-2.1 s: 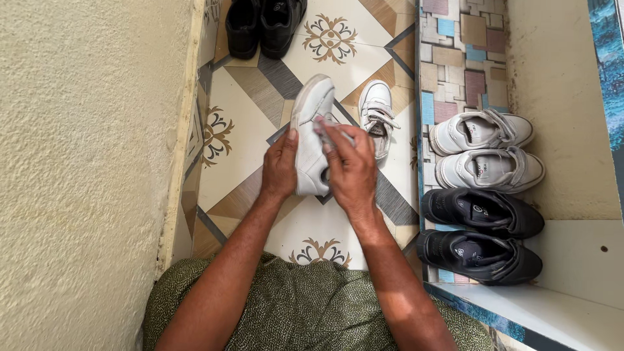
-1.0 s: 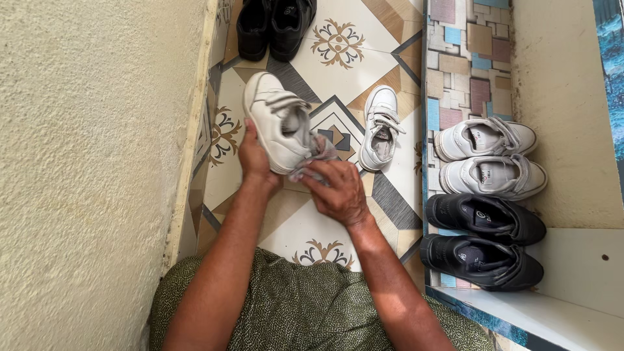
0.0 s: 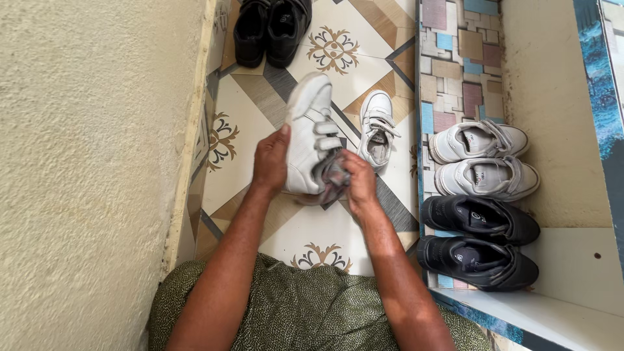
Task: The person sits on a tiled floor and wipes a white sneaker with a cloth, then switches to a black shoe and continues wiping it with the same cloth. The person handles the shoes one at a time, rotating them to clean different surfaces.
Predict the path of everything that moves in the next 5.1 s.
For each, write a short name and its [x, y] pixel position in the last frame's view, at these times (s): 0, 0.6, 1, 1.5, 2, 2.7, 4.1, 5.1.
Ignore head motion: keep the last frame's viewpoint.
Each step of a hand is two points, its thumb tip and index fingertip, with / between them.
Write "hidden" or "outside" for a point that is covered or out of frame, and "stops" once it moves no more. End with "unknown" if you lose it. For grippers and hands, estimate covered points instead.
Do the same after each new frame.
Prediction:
white velcro sneaker: [312, 135] [315, 143] [354, 172] [307, 135] [315, 121] [300, 122] [340, 170] [322, 144]
pink and grey striped cloth: [333, 178] [327, 138] [393, 138] [326, 203] [339, 162] [307, 161] [358, 140] [334, 149]
left hand: [286, 128]/[301, 130] [311, 141]/[309, 124] [338, 166]/[345, 153] [281, 131]/[290, 129] [317, 157]/[298, 125] [285, 135]/[283, 116] [329, 161]/[331, 138] [298, 142]/[321, 143]
right hand: [347, 159]/[341, 145] [321, 159]/[313, 141] [404, 134]/[397, 120] [332, 187]/[323, 171] [357, 143]/[351, 137] [307, 174]/[303, 152] [358, 141]/[377, 112] [343, 154]/[338, 139]

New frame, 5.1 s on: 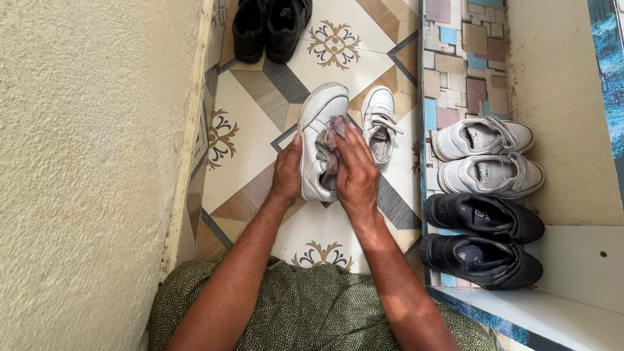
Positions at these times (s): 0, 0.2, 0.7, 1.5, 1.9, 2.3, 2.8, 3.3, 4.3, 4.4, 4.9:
white velcro sneaker: [320, 139] [317, 139] [322, 139] [303, 131] [331, 152] [262, 109] [311, 120] [343, 154] [330, 125] [323, 131] [277, 117]
pink and grey striped cloth: [331, 144] [326, 140] [377, 128] [362, 137] [367, 130] [342, 163] [323, 137] [391, 119] [343, 140] [336, 132] [342, 135]
left hand: [295, 137]/[319, 138] [293, 138]/[314, 137] [295, 136]/[314, 131] [271, 126]/[299, 121] [302, 142]/[329, 143] [260, 120]/[232, 106] [310, 142]/[293, 118] [306, 139]/[335, 142] [319, 152]/[303, 123] [317, 150]/[305, 122] [250, 127]/[270, 111]
right hand: [340, 149]/[335, 134] [335, 156]/[325, 142] [394, 130]/[399, 115] [362, 142]/[367, 120] [360, 145]/[359, 128] [358, 154]/[349, 138] [321, 155]/[312, 144] [377, 137]/[384, 119] [335, 145]/[351, 117] [328, 151]/[334, 126] [351, 147]/[339, 138]

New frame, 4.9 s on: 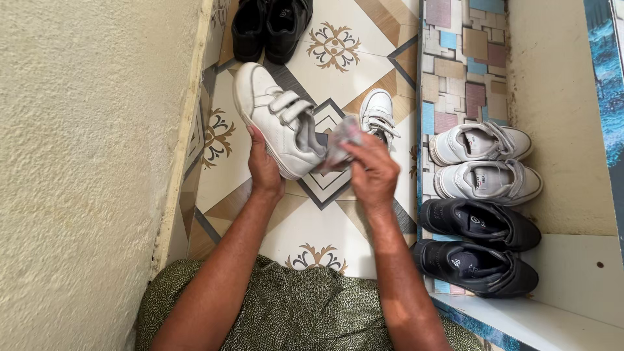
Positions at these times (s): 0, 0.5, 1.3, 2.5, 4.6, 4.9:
white velcro sneaker: [280, 120] [301, 138] [285, 120] [289, 129] hidden hidden
white velcro sneaker: [377, 117] [377, 117] [377, 117] [380, 138] hidden [458, 23]
pink and grey striped cloth: [343, 139] [332, 157] [295, 175] [342, 205] stops
left hand: [252, 129]/[272, 114] [270, 135]/[288, 129] [263, 130]/[277, 120] [295, 167]/[268, 139] [402, 47]/[397, 32] [338, 56]/[314, 40]
right hand: [352, 152]/[341, 143] [332, 169]/[325, 158] [295, 189]/[288, 175] [352, 159]/[366, 153] [416, 44]/[449, 28] [370, 88]/[406, 50]

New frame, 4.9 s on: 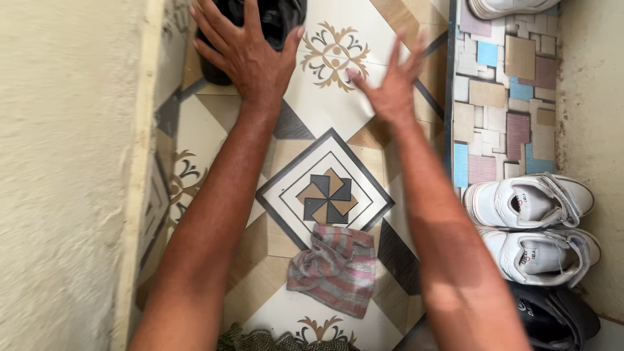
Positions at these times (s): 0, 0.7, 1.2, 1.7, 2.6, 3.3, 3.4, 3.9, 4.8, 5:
pink and grey striped cloth: [333, 268] [333, 268] [340, 209] [355, 218] [354, 206] [365, 217] [343, 228] [356, 214] stops
black velcro shoe: [281, 20] [316, 117] [286, 147] [313, 199] [307, 222] [307, 208] [300, 203] [311, 215] [291, 224] [288, 227]
black velcro shoe: [220, 44] [265, 98] [176, 162] stops
left hand: [293, 34]/[252, 6] [317, 154]/[287, 146] [304, 188]/[264, 148] [296, 221]/[301, 184] [293, 230]/[312, 202] [295, 256]/[263, 168] [293, 251]/[254, 164] [285, 236]/[290, 181] [264, 215]/[292, 195] [264, 217]/[295, 197]
right hand: [342, 81]/[397, 23] [308, 240]/[323, 185] [343, 203]/[357, 182] [340, 220]/[359, 176] [341, 221]/[357, 185] [367, 212]/[396, 178] [353, 215]/[384, 183] [344, 226]/[344, 203] [334, 225]/[337, 218] [338, 225]/[334, 206]

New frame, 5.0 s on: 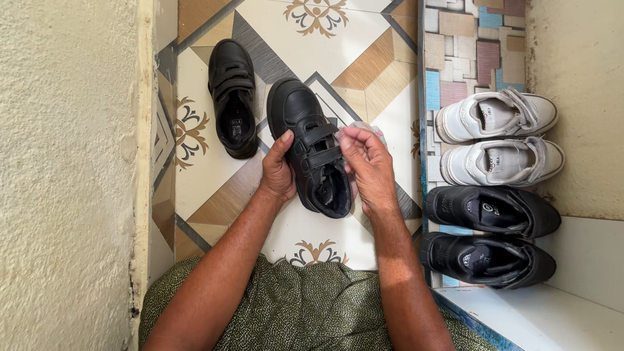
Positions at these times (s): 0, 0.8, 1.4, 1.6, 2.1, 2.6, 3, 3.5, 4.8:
pink and grey striped cloth: [363, 134] [363, 134] [362, 148] [354, 149] [327, 105] [289, 113] [315, 175] [372, 169] [313, 143]
black velcro shoe: [308, 146] [315, 155] [306, 133] [304, 128] [317, 142] [294, 134] [302, 159] [321, 204] [297, 143]
left hand: [289, 134]/[314, 128] [298, 138]/[322, 134] [278, 122]/[311, 120] [282, 120]/[295, 107] [320, 142]/[298, 96] [278, 112]/[288, 87] [302, 172]/[279, 109] [294, 198]/[327, 187] [283, 130]/[306, 126]
right hand: [346, 140]/[344, 131] [347, 141]/[348, 139] [339, 171]/[348, 142] [360, 148]/[361, 138] [333, 106]/[348, 83] [304, 137]/[288, 101] [318, 189]/[324, 157] [371, 176]/[371, 138] [320, 165]/[317, 145]

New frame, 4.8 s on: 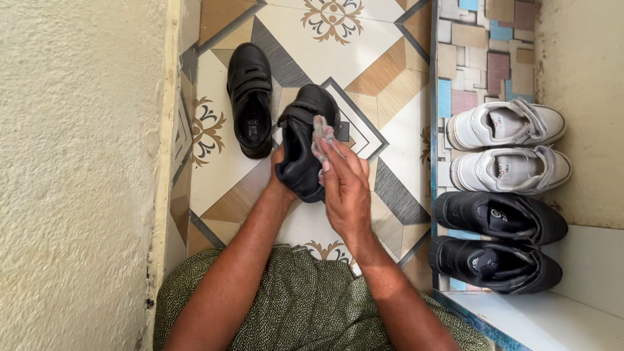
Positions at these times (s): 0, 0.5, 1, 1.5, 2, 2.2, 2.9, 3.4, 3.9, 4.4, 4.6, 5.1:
pink and grey striped cloth: [323, 141] [371, 133] [371, 139] [320, 160] [310, 171] [338, 160] [372, 143] [428, 137] [319, 152] [382, 139] [396, 116] [308, 162]
black velcro shoe: [305, 142] [332, 168] [338, 168] [305, 141] [296, 130] [309, 126] [302, 129] [344, 157] [297, 133] [337, 176] [341, 173] [292, 132]
left hand: [292, 128]/[315, 125] [317, 146]/[335, 150] [323, 143]/[342, 147] [296, 136]/[318, 132] [277, 125]/[298, 120] [291, 120]/[309, 120] [311, 138]/[280, 116] [346, 179]/[316, 123] [292, 143]/[281, 94] [345, 165]/[329, 121] [336, 157]/[325, 120] [265, 120]/[310, 125]
right hand: [330, 164]/[326, 145] [371, 131]/[369, 113] [373, 137]/[373, 120] [331, 166]/[324, 144] [312, 172]/[320, 145] [316, 168]/[343, 132] [353, 149]/[365, 134] [412, 152]/[451, 125] [316, 179]/[308, 154] [390, 135]/[406, 113] [385, 131]/[387, 109] [311, 198]/[303, 175]

